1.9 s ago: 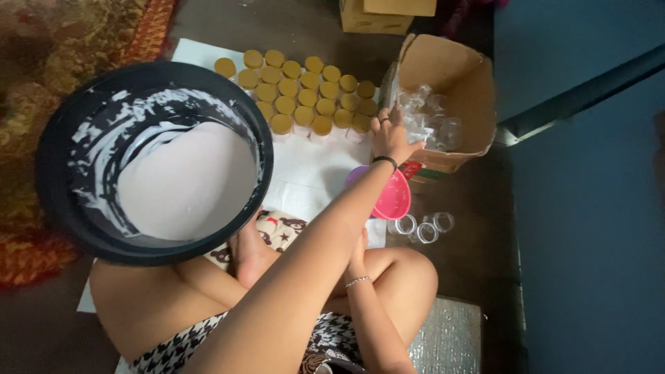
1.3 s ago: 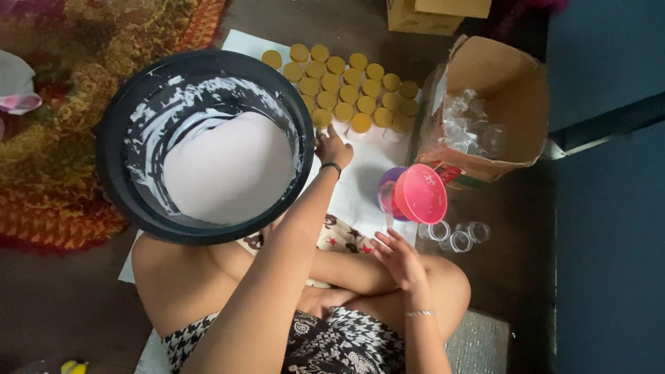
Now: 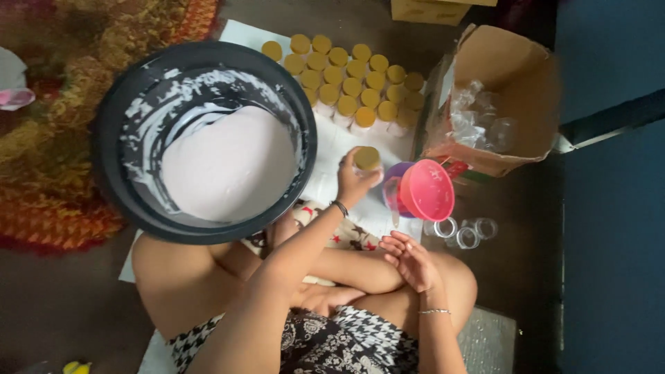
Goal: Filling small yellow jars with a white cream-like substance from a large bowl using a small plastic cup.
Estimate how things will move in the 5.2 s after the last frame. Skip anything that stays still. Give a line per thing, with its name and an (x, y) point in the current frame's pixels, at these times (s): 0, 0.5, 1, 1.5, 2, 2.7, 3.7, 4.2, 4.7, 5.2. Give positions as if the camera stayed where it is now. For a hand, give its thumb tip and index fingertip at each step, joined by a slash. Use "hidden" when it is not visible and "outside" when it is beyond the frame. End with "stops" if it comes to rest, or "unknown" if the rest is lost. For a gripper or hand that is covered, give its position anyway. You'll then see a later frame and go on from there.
small clear plastic jar: (367, 166) (296, 182) (281, 177) (283, 175) (286, 182) (277, 184) (284, 180) (283, 179) (288, 177) (280, 176)
yellow-gold screw lid: (366, 158) (295, 169) (277, 168) (279, 168) (282, 176) (278, 171) (286, 165) (277, 172) (312, 154) (487, 141)
white inner jar cap: hidden hidden hidden hidden hidden hidden hidden hidden (297, 166) (282, 164)
left hand: (380, 174)/(362, 148) (322, 181)/(294, 156) (307, 178)/(277, 154) (305, 185)/(284, 156) (312, 189)/(289, 160) (308, 185)/(289, 160) (313, 187)/(293, 162) (312, 182)/(292, 156) (314, 184)/(289, 156) (302, 181)/(273, 157)
right hand: (408, 244)/(392, 230) (313, 210)/(330, 182) (260, 172)/(295, 151) (277, 183)/(295, 151) (312, 174)/(271, 160) (286, 180)/(303, 159) (278, 164)/(314, 153) (292, 183)/(284, 156) (322, 169)/(324, 131) (477, 136)/(504, 135)

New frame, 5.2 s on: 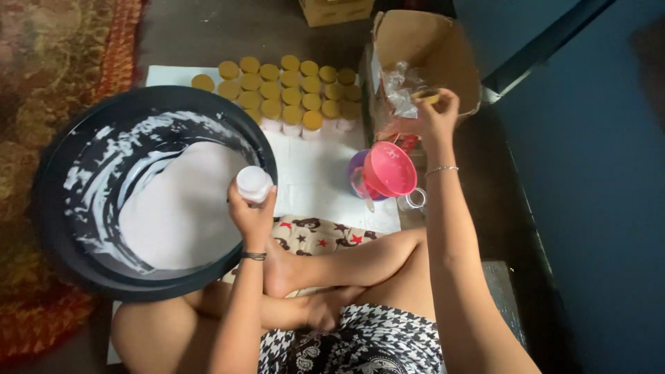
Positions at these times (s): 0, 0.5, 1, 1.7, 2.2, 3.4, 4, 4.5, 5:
small clear plastic jar: (253, 189) (255, 188) (259, 183) (259, 185) (260, 184) (266, 183) (268, 183) (269, 183) (262, 183)
white inner jar cap: (251, 181) (254, 180) (258, 174) (253, 175) (256, 175) (262, 175) (264, 176) (267, 173) (292, 138)
left hand: (277, 190)/(241, 177) (278, 186)/(242, 175) (278, 183)/(243, 172) (277, 179)/(244, 167) (278, 179)/(247, 166) (285, 183)/(257, 167) (288, 180)/(260, 165) (287, 184)/(259, 166) (285, 186)/(250, 173)
right hand: (420, 98)/(442, 90) (452, 107)/(469, 99) (367, 114)/(366, 102) (262, 177)/(263, 180) (273, 172)/(267, 168) (278, 173)/(285, 175) (282, 174)/(283, 173) (278, 179)/(275, 164) (309, 131)/(296, 136)

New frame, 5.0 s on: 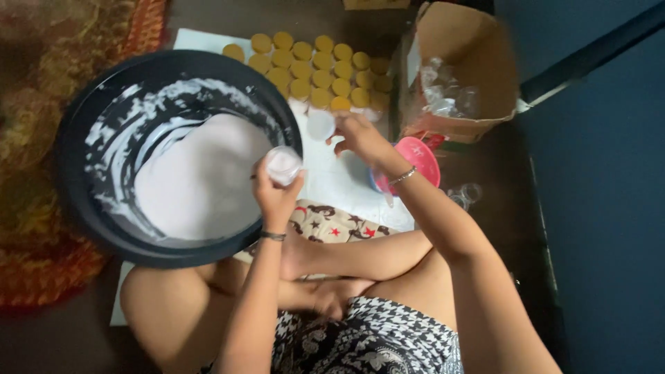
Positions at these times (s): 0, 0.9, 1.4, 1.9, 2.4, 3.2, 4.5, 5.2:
small clear plastic jar: (283, 167) (278, 170) (274, 163) (274, 155) (246, 153) (180, 159) (200, 163) (200, 163)
white inner jar cap: (320, 125) (471, 112) hidden hidden hidden hidden hidden hidden
green spatula with clear handle: (387, 191) (387, 191) (387, 191) (386, 177) (372, 174) (231, 172) (230, 173) (224, 163)
left hand: (305, 173)/(272, 155) (299, 174)/(260, 156) (297, 169)/(262, 157) (299, 161)/(261, 148) (259, 158)/(234, 146) (150, 164)/(154, 152) (179, 153)/(187, 158) (178, 153)/(185, 156)
right hand: (339, 119)/(324, 123) (488, 109)/(483, 110) (459, 140)/(455, 149) (392, 184)/(391, 188) (379, 195)/(372, 191) (281, 192)/(257, 179) (243, 180)/(243, 169) (243, 168)/(246, 161)

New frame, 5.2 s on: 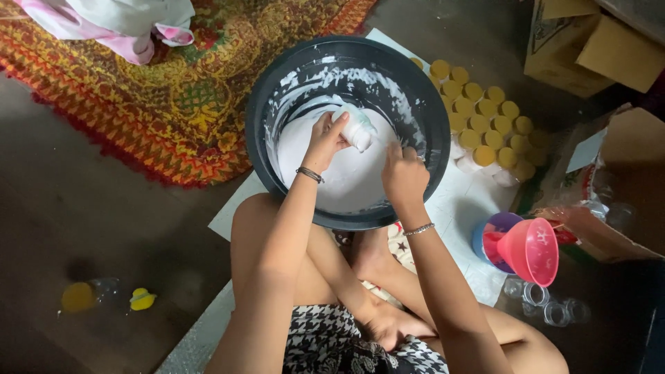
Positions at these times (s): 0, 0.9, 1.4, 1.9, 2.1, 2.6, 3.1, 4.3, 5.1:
green spatula with clear handle: (376, 138) (375, 137) (369, 150) (374, 139) (377, 132) (373, 139) (367, 144) stops
left hand: (348, 110)/(345, 116) (349, 111)/(347, 114) (350, 110)/(347, 115) (349, 109)/(348, 117) (346, 108)/(347, 118) (339, 103)/(344, 115) (336, 97)/(338, 112) (341, 103)/(342, 115) (348, 107)/(347, 115)
right hand: (391, 151)/(396, 146) (391, 147)/(390, 145) (375, 165)/(381, 159) (388, 140)/(376, 146) (391, 142)/(387, 136) (381, 144)/(389, 140) (513, 235)/(467, 162) (380, 155)/(385, 148) (384, 154)/(373, 165)

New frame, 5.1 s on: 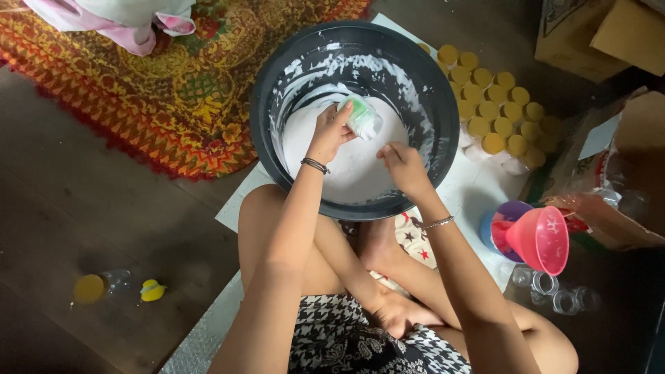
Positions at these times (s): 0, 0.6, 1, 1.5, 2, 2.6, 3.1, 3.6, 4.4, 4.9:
right hand: (390, 147)/(379, 159) (397, 153)/(400, 142) (386, 148)/(378, 155) (395, 140)/(400, 141) (382, 145)/(383, 159) (383, 145)/(396, 140) (393, 152)/(386, 142) (393, 148)/(397, 148) (399, 143)/(405, 141) (397, 135)/(387, 144)

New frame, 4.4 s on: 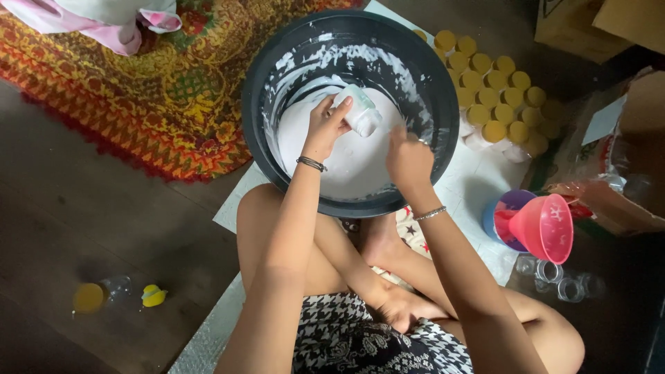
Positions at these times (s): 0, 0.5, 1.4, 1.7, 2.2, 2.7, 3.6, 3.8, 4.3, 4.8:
right hand: (394, 136)/(400, 134) (391, 128)/(381, 138) (392, 129)/(386, 133) (395, 136)/(401, 133) (387, 134)/(375, 144) (390, 137)/(394, 132) (391, 138)/(393, 133) (389, 141)/(393, 139) (384, 137)/(372, 145) (388, 138)/(391, 133)

